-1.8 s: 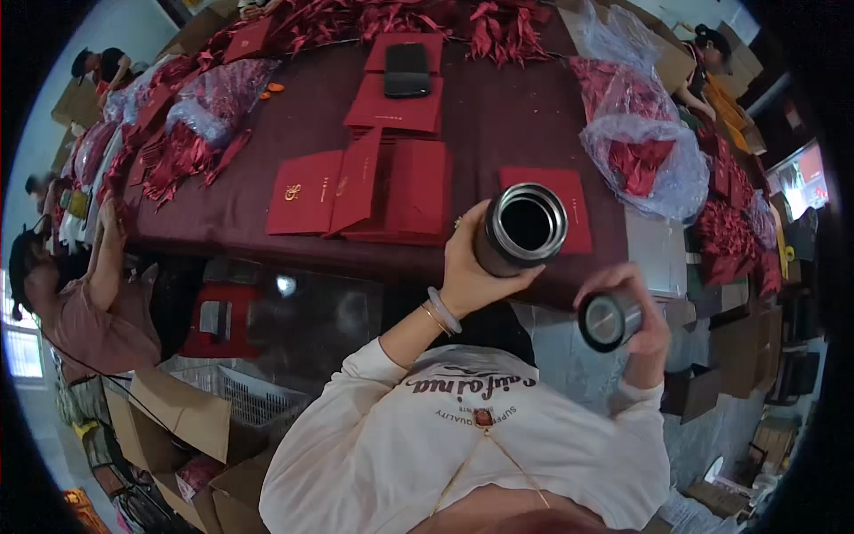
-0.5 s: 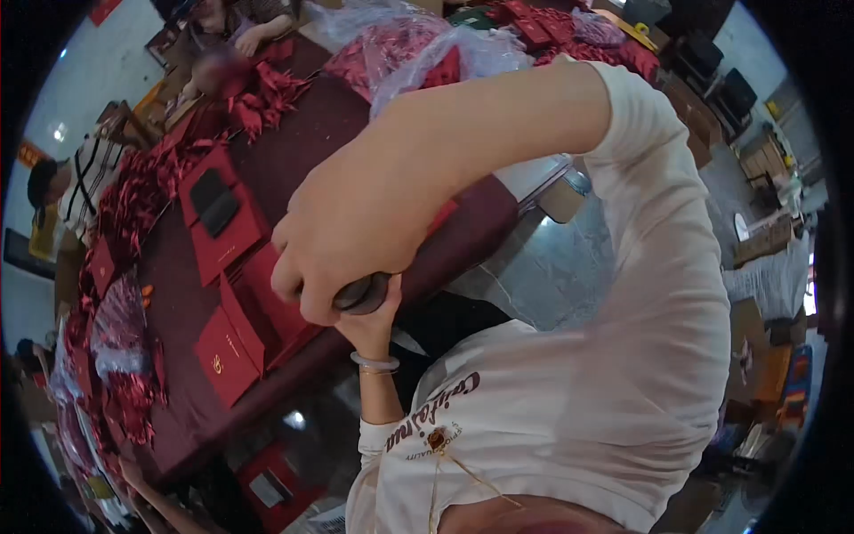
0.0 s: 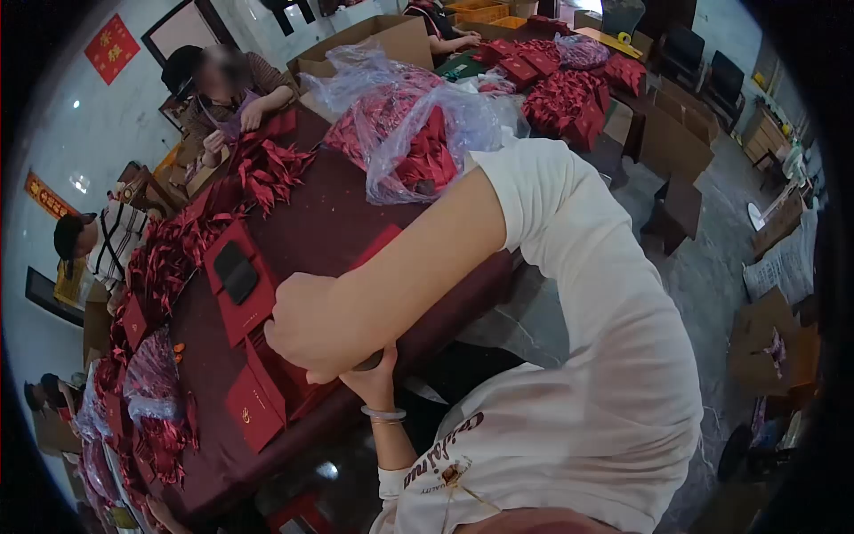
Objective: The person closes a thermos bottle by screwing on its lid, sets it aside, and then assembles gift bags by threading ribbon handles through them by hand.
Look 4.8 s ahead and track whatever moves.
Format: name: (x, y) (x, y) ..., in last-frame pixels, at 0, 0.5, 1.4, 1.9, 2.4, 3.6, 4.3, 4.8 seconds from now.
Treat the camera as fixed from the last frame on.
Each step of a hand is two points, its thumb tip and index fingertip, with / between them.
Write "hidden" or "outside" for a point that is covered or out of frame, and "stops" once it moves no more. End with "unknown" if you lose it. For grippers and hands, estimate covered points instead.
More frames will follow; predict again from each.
black thermos bottle: (368, 360) (360, 343) (429, 383) (439, 394) (417, 343) (607, 288) (548, 152) (529, 162)
round thermos lid: hidden (313, 344) (363, 365) (383, 385) (372, 333) (636, 259) (552, 140) (533, 149)
red gift bag with gold logo: (378, 248) (378, 248) (378, 248) (378, 248) (378, 248) (378, 248) (416, 247) (417, 240)
left hand: (393, 336)/(331, 328) (390, 332)/(338, 322) (397, 422)/(453, 354) (397, 417)/(455, 352) (428, 390)/(423, 325) (607, 312)/(597, 258) (407, 304)/(358, 306) (412, 300)/(365, 306)
right hand: (355, 352)/(313, 335) (345, 333)/(312, 320) (392, 311)/(403, 364) (434, 354)/(454, 382) (416, 342)/(349, 316) (634, 292)/(617, 238) (543, 158)/(547, 134) (525, 164)/(533, 136)

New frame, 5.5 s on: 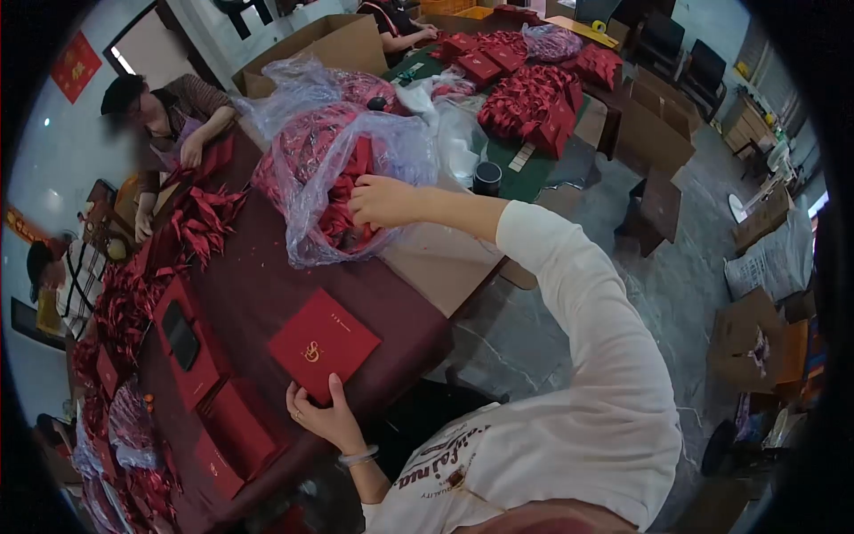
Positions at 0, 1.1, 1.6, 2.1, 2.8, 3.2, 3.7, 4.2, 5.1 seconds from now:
red gift bag with gold logo: (323, 346) (324, 351) (324, 355) (323, 355) (324, 354) (327, 353) (327, 363) stops
red ribbon handle: hidden (353, 369) (361, 382) (364, 386) (378, 362) (373, 331) (335, 353) (333, 392) (332, 384)
left hand: (330, 377)/(306, 390) (339, 388)/(309, 393) (347, 386)/(316, 393) (345, 388)/(316, 398) (342, 384)/(315, 394) (342, 389)/(317, 400) (348, 400)/(320, 406) (329, 414)/(304, 407) (327, 419)/(302, 403)
right hand: (374, 230)/(362, 227) (360, 350)/(356, 339) (357, 369)/(350, 358) (358, 375)/(356, 364) (375, 354)/(367, 344) (369, 338)/(368, 351) (343, 353)/(332, 355) (324, 392)/(324, 392) (324, 396)/(317, 388)

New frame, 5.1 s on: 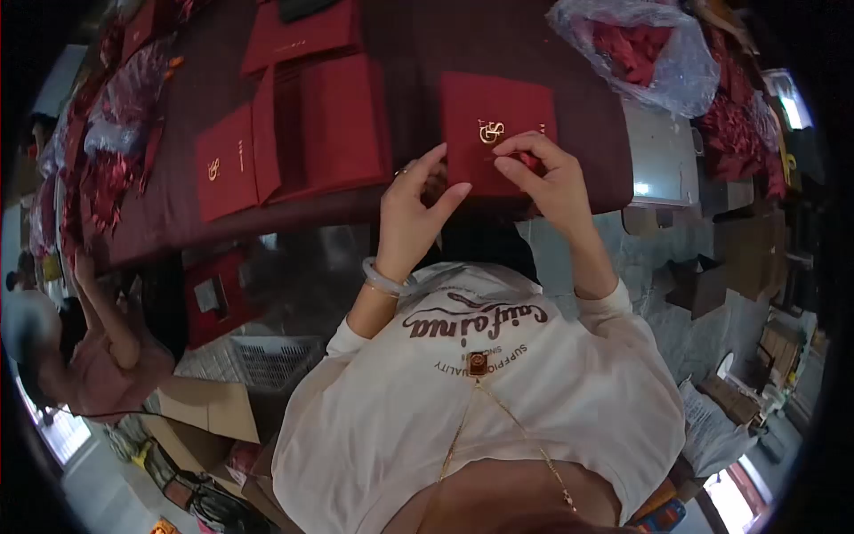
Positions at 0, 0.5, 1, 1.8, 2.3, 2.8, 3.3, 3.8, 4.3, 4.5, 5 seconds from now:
red gift bag with gold logo: (499, 131) (495, 131) (498, 131) (500, 129) (500, 123) (506, 125) (533, 131) (511, 127) (501, 131) (495, 128) (506, 130)
red ribbon handle: (526, 160) (492, 174) (481, 172) hidden hidden hidden hidden hidden (663, 222) (691, 224) (709, 200)
left hand: (465, 189)/(445, 148) (470, 201)/(448, 149) (469, 203)/(450, 152) (468, 199)/(453, 154) (464, 195)/(445, 158) (470, 194)/(452, 156) (481, 183)/(480, 149) (470, 164)/(454, 147) (462, 163)/(448, 148) (451, 162)/(438, 148) (465, 167)/(449, 151)
right hand: (501, 163)/(499, 149) (473, 174)/(472, 163) (478, 173)/(477, 160) (473, 191)/(466, 174) (463, 170)/(466, 163) (455, 177)/(453, 164) (471, 169)/(465, 162) (456, 170)/(450, 154) (738, 207)/(751, 207) (739, 207)/(750, 212) (726, 188)/(733, 194)

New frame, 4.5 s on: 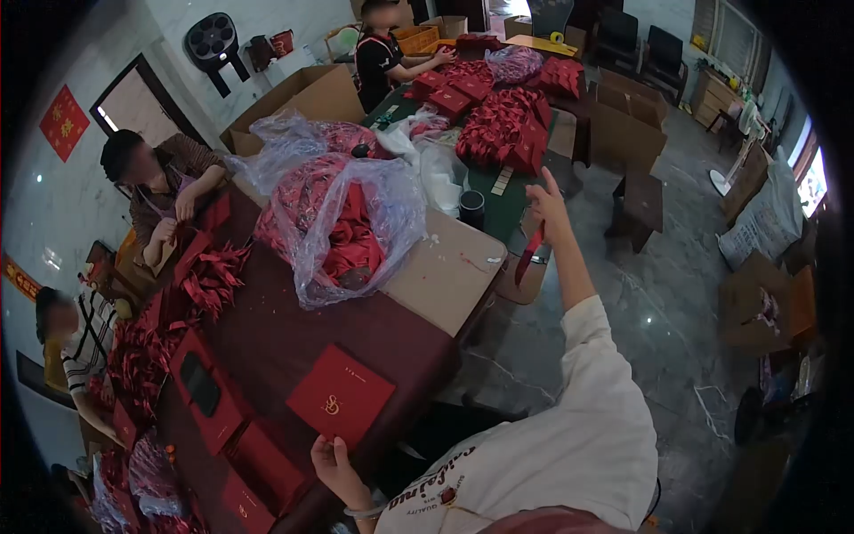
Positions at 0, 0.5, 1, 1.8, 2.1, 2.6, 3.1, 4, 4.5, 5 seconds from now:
red ribbon handle: (528, 254) (531, 203) (537, 186) (479, 151) (507, 176) (549, 198) (537, 217) (347, 448) (345, 436) (345, 444)
left hand: (335, 439)/(326, 436) (338, 438)/(327, 435) (337, 439)/(326, 436) (337, 439)/(327, 436) (336, 438)/(327, 435) (336, 437)/(326, 434) (334, 441)/(325, 437) (345, 450)/(333, 442) stops
right hand: (530, 188)/(545, 167) (523, 181)/(538, 167) (527, 159)/(544, 147) (460, 131)/(458, 106) (493, 144)/(495, 148) (528, 171)/(527, 173) (528, 202)/(528, 202) (352, 450)/(341, 447) (344, 440)/(337, 435) (349, 439)/(339, 436)

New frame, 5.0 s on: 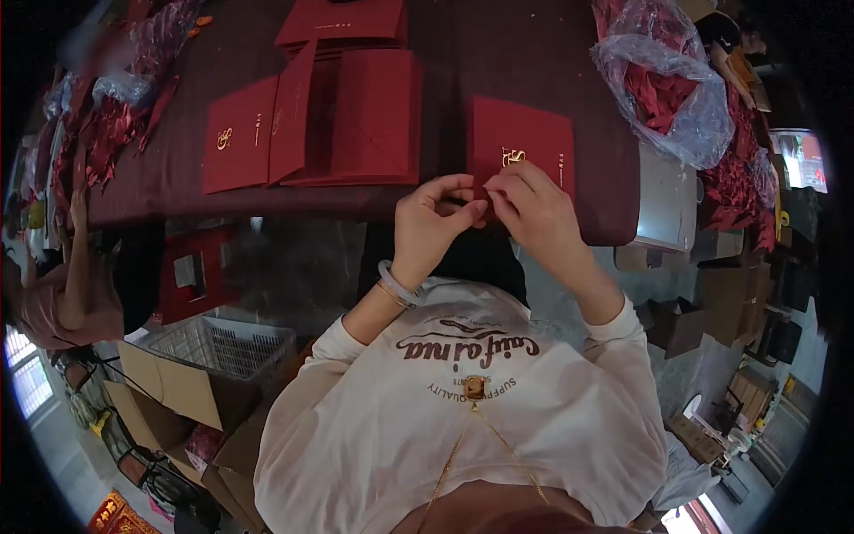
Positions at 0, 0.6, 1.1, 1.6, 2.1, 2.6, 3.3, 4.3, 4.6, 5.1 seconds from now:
red gift bag with gold logo: (522, 151) (522, 158) (533, 158) (526, 162) (521, 168) (520, 168) (523, 174) stops
red ribbon handle: (488, 195) (503, 190) (539, 203) (518, 204) (509, 205) (495, 209) (560, 193) (514, 212) stops
left hand: (480, 203)/(472, 181) (474, 205)/(467, 183) (482, 215)/(488, 189) (477, 204)/(481, 197) (451, 210)/(443, 209) (437, 241)/(442, 219) (481, 193)/(458, 144) (482, 184)/(475, 155) (485, 187)/(472, 155) (488, 189)/(474, 154)
right hand: (500, 196)/(499, 183) (498, 197)/(494, 188) (524, 213)/(512, 200) (514, 219)/(502, 187) (521, 220)/(506, 193) (522, 233)/(498, 198) (614, 185)/(603, 163) (516, 159)/(511, 152) (507, 163)/(506, 149) (503, 166)/(503, 154)

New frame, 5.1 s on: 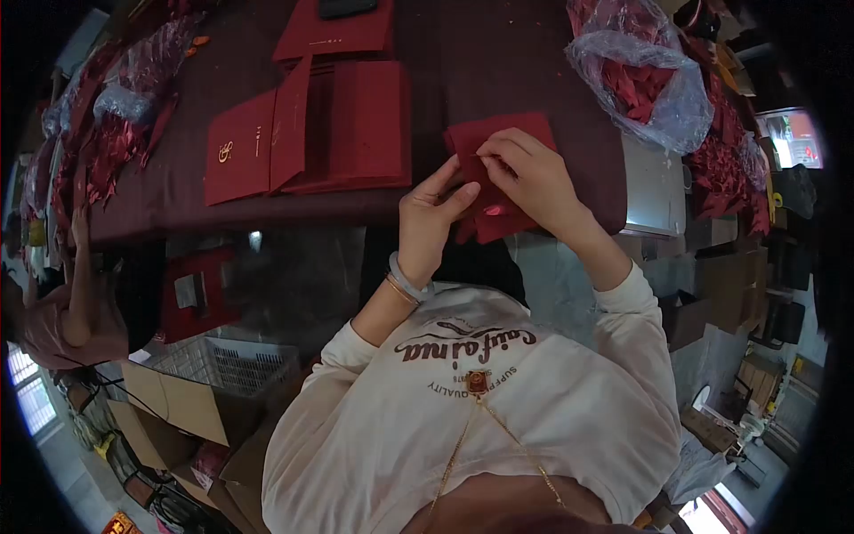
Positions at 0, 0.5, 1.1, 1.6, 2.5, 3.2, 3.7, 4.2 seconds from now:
left hand: (476, 186)/(461, 154) (470, 186)/(460, 159) (469, 187)/(460, 161) (475, 185)/(454, 153) (481, 192)/(463, 158) (473, 188)/(457, 158) (470, 186)/(455, 158) (461, 173)/(459, 152)
right hand: (489, 163)/(487, 152) (467, 177)/(469, 162) (476, 184)/(472, 171) (487, 159)/(484, 148) (485, 168)/(480, 157) (480, 187)/(474, 171) (478, 167)/(476, 159) (499, 169)/(493, 160)

